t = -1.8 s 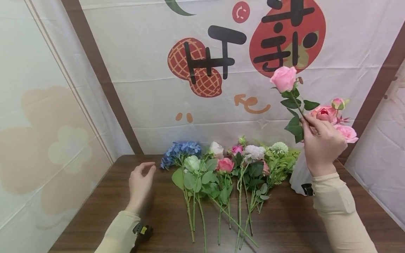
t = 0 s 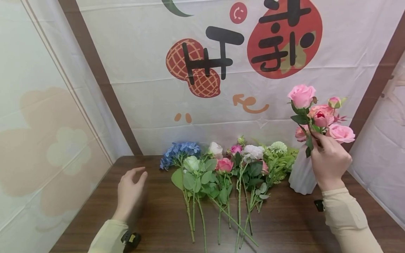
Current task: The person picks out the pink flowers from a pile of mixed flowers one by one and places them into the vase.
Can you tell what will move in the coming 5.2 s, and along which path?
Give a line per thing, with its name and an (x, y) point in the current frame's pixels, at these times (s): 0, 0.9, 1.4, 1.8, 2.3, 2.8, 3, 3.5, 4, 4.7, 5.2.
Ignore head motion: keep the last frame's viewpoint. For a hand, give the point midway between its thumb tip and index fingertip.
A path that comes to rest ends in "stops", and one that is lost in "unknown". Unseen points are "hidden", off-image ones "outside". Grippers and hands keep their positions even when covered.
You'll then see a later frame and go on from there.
light pink rose: (302, 99) (302, 96) (301, 95) (307, 97) (312, 99) (315, 104) (316, 106) (315, 108) (314, 110) stops
right hand: (305, 132) (302, 126) (302, 121) (303, 121) (306, 124) (309, 129) (309, 131) (309, 131) (310, 134) (312, 138) (310, 135)

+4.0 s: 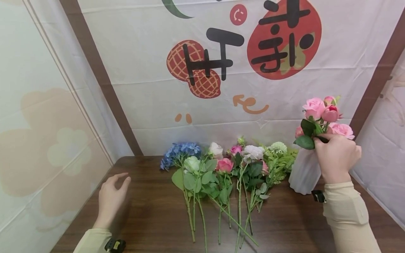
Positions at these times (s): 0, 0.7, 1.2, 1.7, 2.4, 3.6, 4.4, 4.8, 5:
left hand: (120, 174) (122, 175) (126, 170) (141, 162) (166, 150) (212, 162) (215, 176) (213, 177) (211, 173)
right hand: (309, 134) (311, 138) (310, 135) (303, 129) (277, 133) (250, 153) stops

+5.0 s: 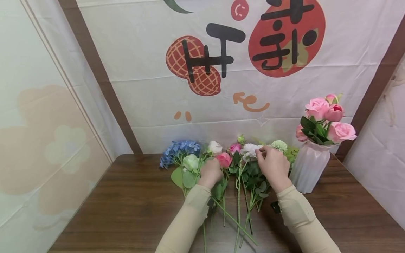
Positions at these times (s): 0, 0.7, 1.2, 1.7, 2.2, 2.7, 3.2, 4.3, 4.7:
coral pink rose: (224, 161) (216, 147) (212, 136) (209, 130) (204, 127) (202, 126) (203, 126) (214, 123) (226, 111)
left hand: (210, 172) (208, 161) (206, 149) (205, 141) (205, 138) (207, 136) (208, 138) (205, 138) (185, 139)
right hand: (249, 150) (247, 151) (242, 146) (239, 142) (227, 141) (217, 144) (215, 147) (227, 143) (240, 128)

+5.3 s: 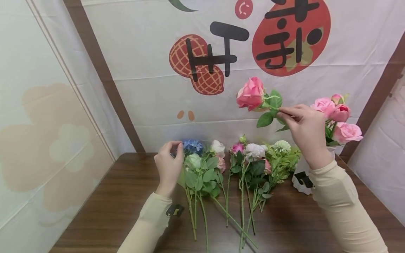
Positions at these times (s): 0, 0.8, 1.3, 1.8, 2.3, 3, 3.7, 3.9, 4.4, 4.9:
coral pink rose: (252, 96) (275, 81) (284, 82) (297, 83) (305, 85) (309, 95) (310, 102) (311, 107) stops
left hand: (174, 143) (163, 149) (153, 154) (150, 156) (151, 156) (148, 157) (149, 158) (149, 160) (146, 164) (142, 167)
right hand: (268, 111) (289, 100) (295, 102) (304, 104) (313, 109) (316, 118) (317, 126) (316, 129) stops

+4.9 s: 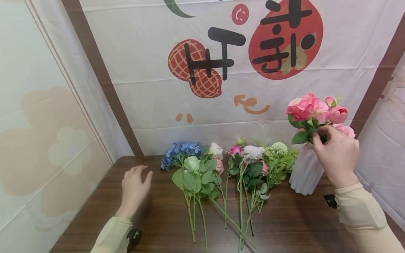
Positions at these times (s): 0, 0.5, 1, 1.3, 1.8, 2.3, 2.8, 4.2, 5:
coral pink rose: (304, 109) (304, 109) (305, 109) (310, 111) (311, 114) (305, 117) (303, 117) stops
left hand: (141, 170) (139, 174) (136, 176) (136, 176) (135, 175) (135, 175) (142, 172) (186, 158) (202, 165)
right hand: (308, 131) (306, 123) (307, 120) (311, 122) (311, 127) (307, 129) (308, 129) (264, 146) (248, 152)

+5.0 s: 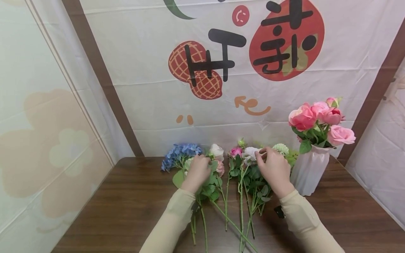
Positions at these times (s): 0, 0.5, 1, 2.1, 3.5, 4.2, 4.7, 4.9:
peach-pink peony sprig: (225, 171) (225, 171) (225, 171) (223, 169) (217, 154) (209, 150) (204, 139) (203, 138)
left hand: (202, 166) (199, 173) (197, 170) (212, 167) (205, 152) (195, 150) (190, 143) (191, 144)

